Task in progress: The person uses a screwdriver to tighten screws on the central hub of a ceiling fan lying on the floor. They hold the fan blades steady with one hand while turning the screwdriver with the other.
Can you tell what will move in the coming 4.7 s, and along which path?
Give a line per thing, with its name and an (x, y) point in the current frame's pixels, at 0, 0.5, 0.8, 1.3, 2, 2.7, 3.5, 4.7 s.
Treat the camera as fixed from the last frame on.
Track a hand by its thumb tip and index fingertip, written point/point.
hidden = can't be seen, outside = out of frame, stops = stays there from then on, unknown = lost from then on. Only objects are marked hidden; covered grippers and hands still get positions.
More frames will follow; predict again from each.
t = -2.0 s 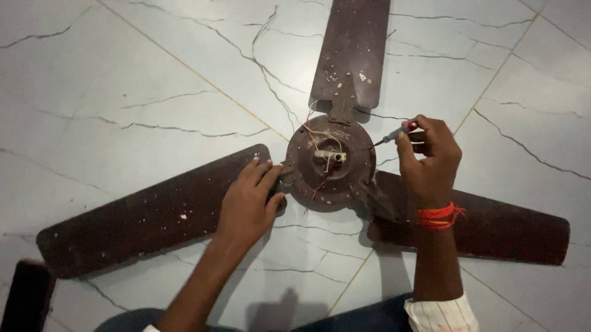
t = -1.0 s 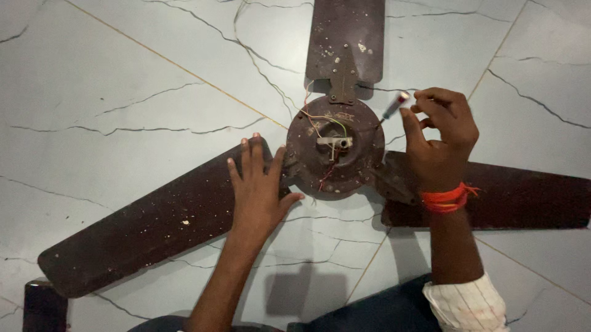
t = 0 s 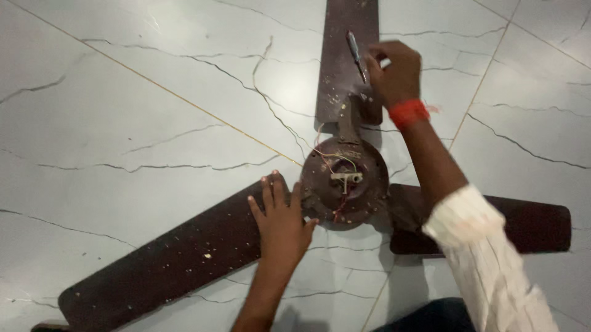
grey screwdriver with red cap: (356, 55) (337, 59) (335, 148) (346, 159) (311, 179) (303, 181) (308, 175) (315, 168)
left hand: (316, 222)/(297, 182) (322, 218)/(297, 184) (330, 233)/(308, 191) (301, 213)/(277, 175) (300, 233)/(283, 183) (300, 242)/(281, 176) stops
right hand: (367, 57)/(369, 49) (349, 71)/(357, 45) (340, 138)/(360, 101) (343, 138)/(364, 110) (329, 132)/(343, 125) (318, 134)/(328, 133) (326, 130)/(334, 111) (324, 137)/(334, 127)

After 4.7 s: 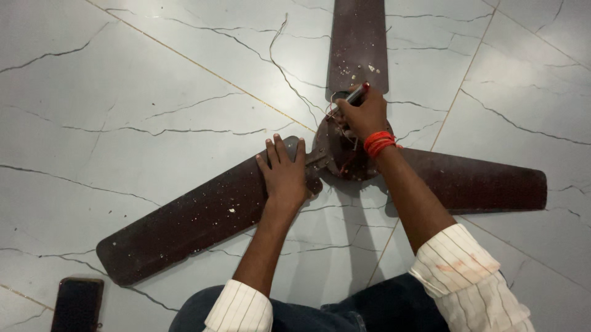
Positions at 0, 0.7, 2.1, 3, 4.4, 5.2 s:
grey screwdriver with red cap: (350, 100) (342, 98) (335, 66) (365, 80) (345, 101) (346, 100)
thin twisted fan wire: (281, 72) (281, 72) (278, 77) (355, 85) (366, 47) (366, 47)
right hand: (340, 103)/(348, 96) (347, 114)/(368, 66) (329, 68)/(328, 63) (357, 99)/(356, 86) (340, 101)/(348, 92) (334, 101)/(343, 105)

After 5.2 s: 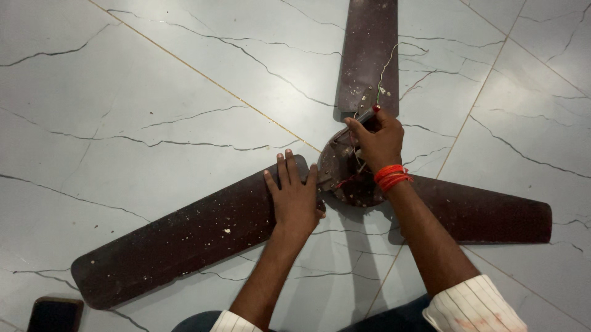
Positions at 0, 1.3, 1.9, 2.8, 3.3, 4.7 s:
grey screwdriver with red cap: (360, 121) (364, 118) (335, 140) (337, 144) (335, 151) (361, 133)
right hand: (348, 121)/(357, 126) (358, 121)/(379, 95) (342, 142)/(339, 136) (345, 146)/(336, 139) (345, 146)/(339, 144) (351, 139)/(352, 130)

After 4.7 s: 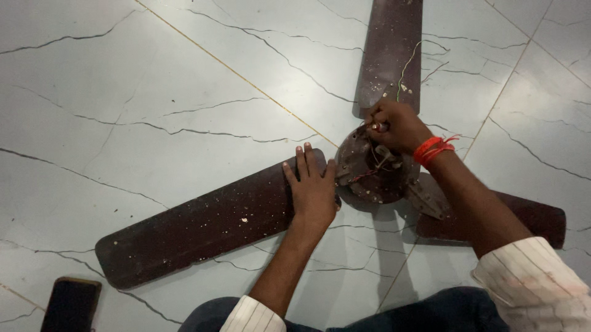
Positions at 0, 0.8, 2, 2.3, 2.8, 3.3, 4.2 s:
grey screwdriver with red cap: (379, 127) (368, 131) (358, 137) (359, 135) (425, 104) (390, 118) (382, 124)
right hand: (369, 132)/(370, 124) (361, 137)/(358, 134) (363, 135)/(359, 134) (359, 138)/(357, 134) (419, 100)/(404, 114) (384, 120)/(399, 102) (375, 127)/(390, 102)

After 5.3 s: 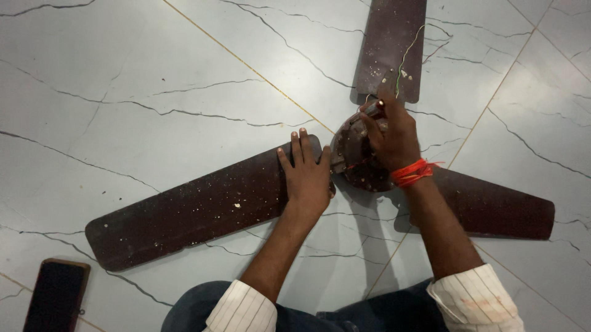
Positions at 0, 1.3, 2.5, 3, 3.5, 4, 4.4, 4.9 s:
grey screwdriver with red cap: (370, 111) (372, 108) (370, 114) (367, 109) (371, 108) (374, 108) (387, 98) (379, 108)
right hand: (362, 114)/(374, 94) (360, 111)/(376, 89) (354, 116)/(372, 107) (359, 116)/(365, 112) (360, 112)/(367, 109) (365, 108)/(364, 107) (378, 104)/(381, 100) (371, 114)/(375, 101)

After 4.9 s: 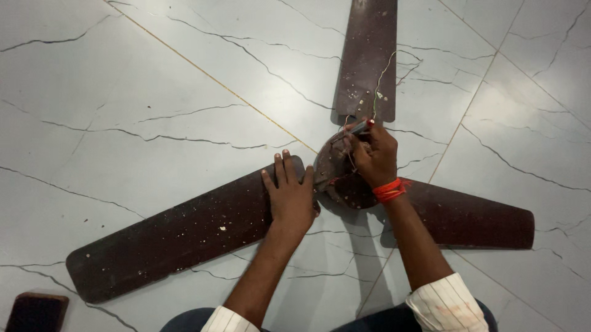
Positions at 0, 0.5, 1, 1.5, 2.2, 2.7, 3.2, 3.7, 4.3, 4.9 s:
right hand: (350, 134)/(353, 123) (346, 136)/(349, 128) (345, 138)/(349, 130) (347, 136)/(352, 131) (345, 137)/(350, 131) (344, 138)/(348, 132) (340, 139)/(350, 132) (340, 141)/(346, 134) (339, 140)/(347, 137) (337, 144)/(340, 140)

